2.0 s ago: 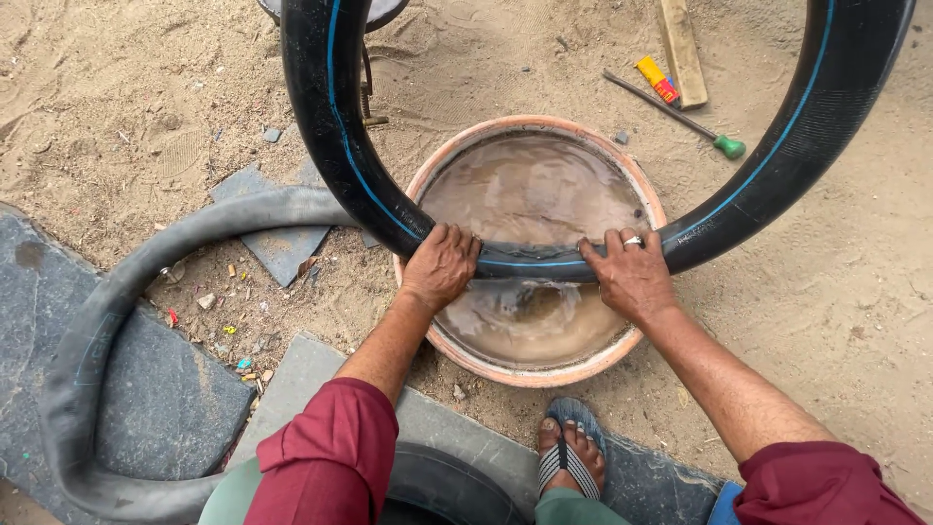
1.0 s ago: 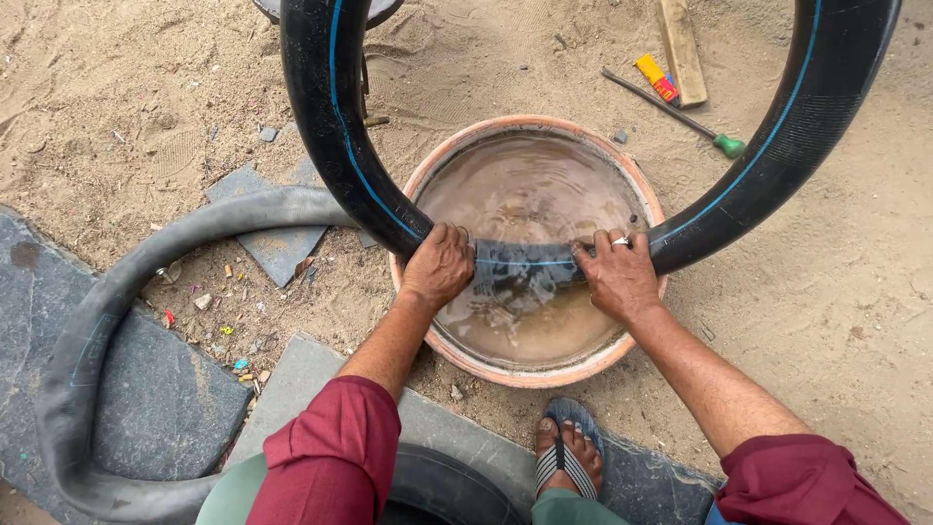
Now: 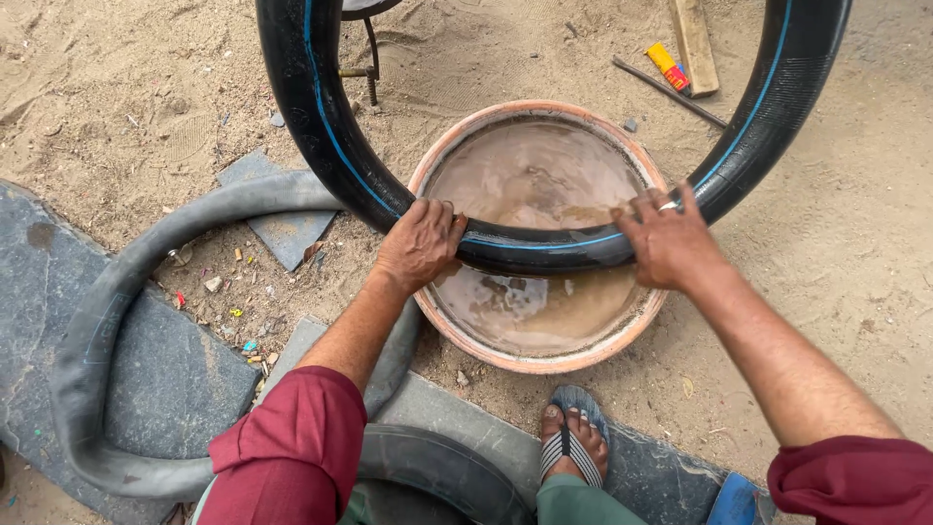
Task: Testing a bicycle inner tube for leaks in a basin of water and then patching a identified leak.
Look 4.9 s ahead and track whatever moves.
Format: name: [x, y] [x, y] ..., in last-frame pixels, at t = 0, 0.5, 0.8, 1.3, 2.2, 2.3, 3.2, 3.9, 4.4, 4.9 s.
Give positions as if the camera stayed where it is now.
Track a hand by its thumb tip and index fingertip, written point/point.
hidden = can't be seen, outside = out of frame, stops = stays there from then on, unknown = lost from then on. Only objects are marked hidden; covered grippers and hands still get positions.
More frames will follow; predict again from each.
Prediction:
black inflated inner tube with blue stripe: [539, 249] [515, 236] [506, 236] [502, 234] [505, 234] [498, 235] [472, 249] [478, 248] [513, 267] [546, 255]
left hand: [457, 262]/[454, 210] [409, 209]/[401, 191] [408, 211]/[396, 193] [406, 213]/[390, 197] [358, 209]/[358, 181] [345, 213]/[353, 182] [341, 216]/[315, 197] [340, 211]/[321, 189] [379, 223]/[394, 195] [459, 249]/[475, 219]
right hand: [646, 258]/[613, 207] [619, 249]/[600, 204] [600, 247]/[584, 215] [601, 239]/[580, 212] [644, 184]/[627, 153] [645, 178]/[624, 155] [590, 211]/[567, 202] [603, 239]/[578, 203] [630, 291]/[620, 226] [627, 281]/[605, 225]

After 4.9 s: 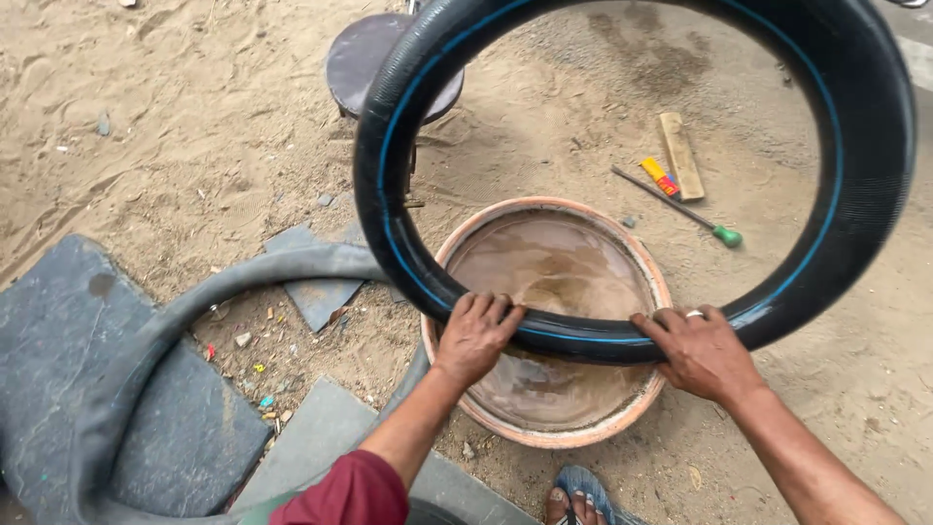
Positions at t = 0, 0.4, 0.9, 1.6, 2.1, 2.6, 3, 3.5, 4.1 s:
black inflated inner tube with blue stripe: [580, 338] [597, 338] [602, 335] [593, 334] [581, 336] [578, 335] [572, 336] [565, 348] [375, 313]
left hand: [501, 329]/[517, 302] [518, 330]/[533, 303] [526, 326]/[537, 300] [523, 325]/[533, 301] [518, 330]/[524, 310] [514, 330]/[518, 310] [503, 325]/[514, 301] [486, 347]/[505, 319] [318, 318]/[321, 288]
right hand: [656, 368]/[634, 314] [674, 364]/[652, 316] [681, 343]/[655, 309] [676, 341]/[642, 311] [652, 334]/[632, 309] [654, 338]/[628, 312] [658, 354]/[627, 309] [635, 352]/[616, 313] [435, 328]/[385, 244]

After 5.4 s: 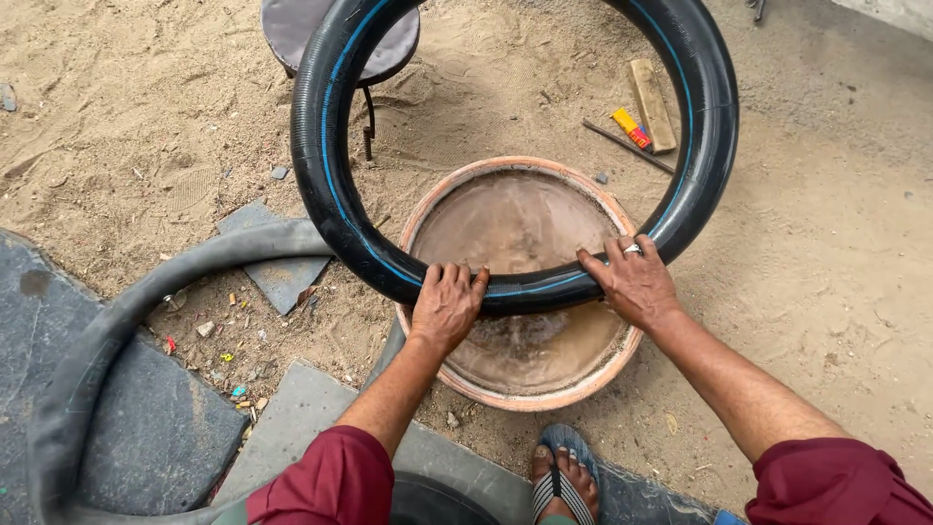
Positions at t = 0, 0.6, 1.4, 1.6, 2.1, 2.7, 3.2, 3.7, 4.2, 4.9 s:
black inflated inner tube with blue stripe: [532, 292] [484, 245] outside outside outside hidden hidden hidden hidden hidden
left hand: [467, 292]/[480, 265] [429, 325]/[408, 245] outside outside outside unknown
right hand: [601, 284]/[577, 250] [586, 124]/[554, 113] [549, 283]/[537, 276] [539, 302]/[539, 296] [521, 313]/[524, 312] [543, 413]/[527, 400] unknown

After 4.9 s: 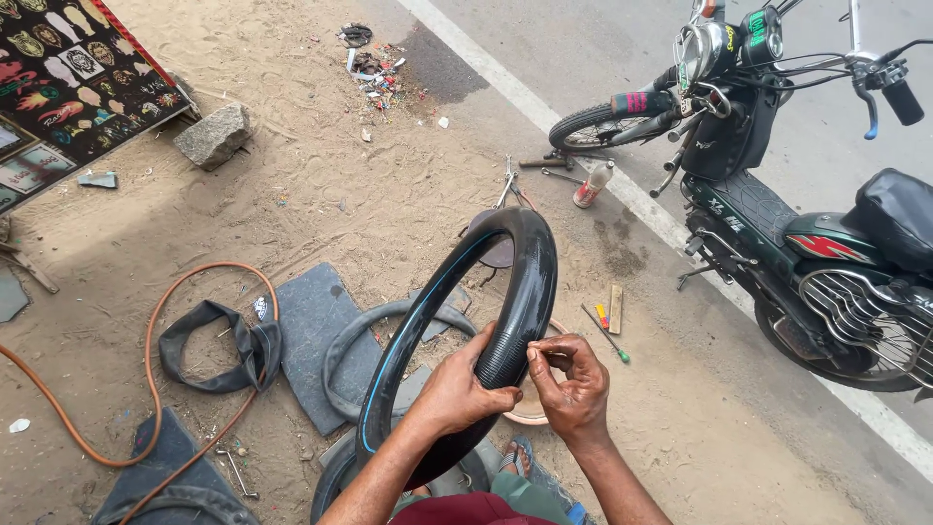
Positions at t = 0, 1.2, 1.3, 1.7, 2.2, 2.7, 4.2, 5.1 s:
black inflated inner tube with blue stripe: [518, 321] [493, 247] [520, 238] [436, 190] [475, 330] [402, 347] [391, 366] [389, 378]
small thin yellow stick: [531, 347] [421, 298] [418, 324] [285, 397] hidden hidden hidden hidden
left hand: [517, 398]/[503, 318] [408, 371]/[453, 287] [402, 403]/[457, 303] [343, 468]/[403, 314] [345, 356]/[316, 345] [338, 362]/[331, 340] [318, 370]/[329, 342] [319, 387]/[315, 361]
right hand: [534, 355]/[540, 349] [526, 391]/[520, 383] [534, 377]/[527, 368] [547, 307]/[516, 310] [593, 246]/[627, 211] [465, 317]/[467, 320] [447, 348]/[432, 322] [621, 225]/[679, 170]

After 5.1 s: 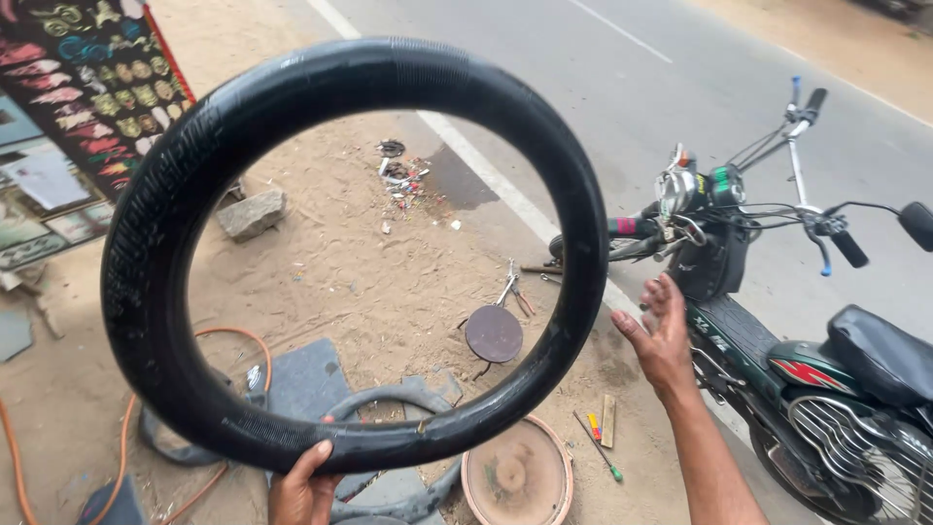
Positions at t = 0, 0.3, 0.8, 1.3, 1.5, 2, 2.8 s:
black inflated inner tube with blue stripe: [394, 445] [436, 456] [502, 338] [474, 406] [462, 412] [384, 366] [455, 153]
left hand: [327, 445]/[326, 420] [337, 448]/[328, 424] [453, 419]/[426, 387] [432, 469]/[403, 433] [425, 481]/[393, 441] [344, 459]/[309, 429] [409, 231]/[402, 201]
right hand: [617, 317]/[665, 276] [581, 360]/[604, 336] [519, 420]/[533, 399] [509, 506]/[507, 490] [494, 501]/[491, 484] [621, 493]/[629, 487] [484, 190]/[471, 199]

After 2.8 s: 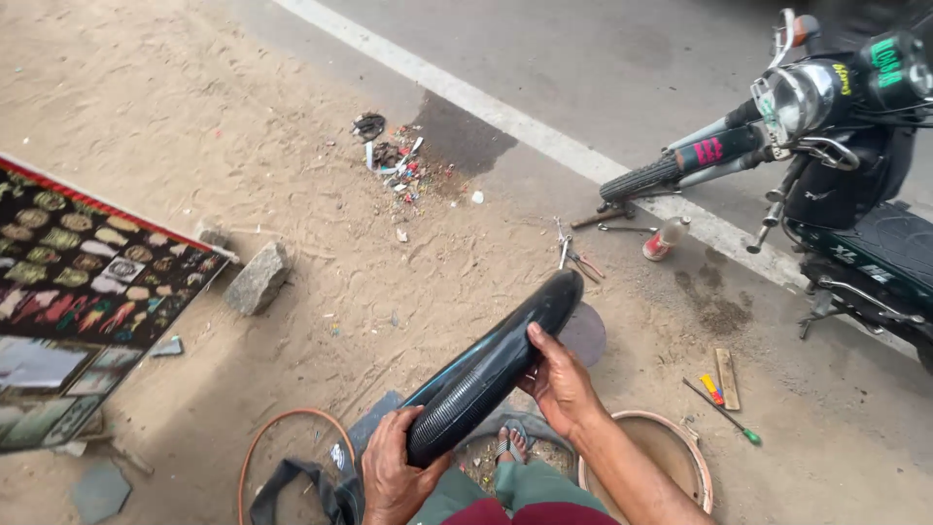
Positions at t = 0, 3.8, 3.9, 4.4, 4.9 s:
black inflated inner tube with blue stripe: [488, 372] outside outside hidden hidden
left hand: [448, 451]/[420, 412] [489, 215]/[499, 213] [487, 203]/[497, 201] [479, 222]/[490, 220] [593, 348]/[603, 350]
right hand: [539, 332]/[521, 339] [431, 409]/[440, 419] [418, 418]/[424, 427] [391, 393]/[395, 402] [403, 474]/[402, 485]

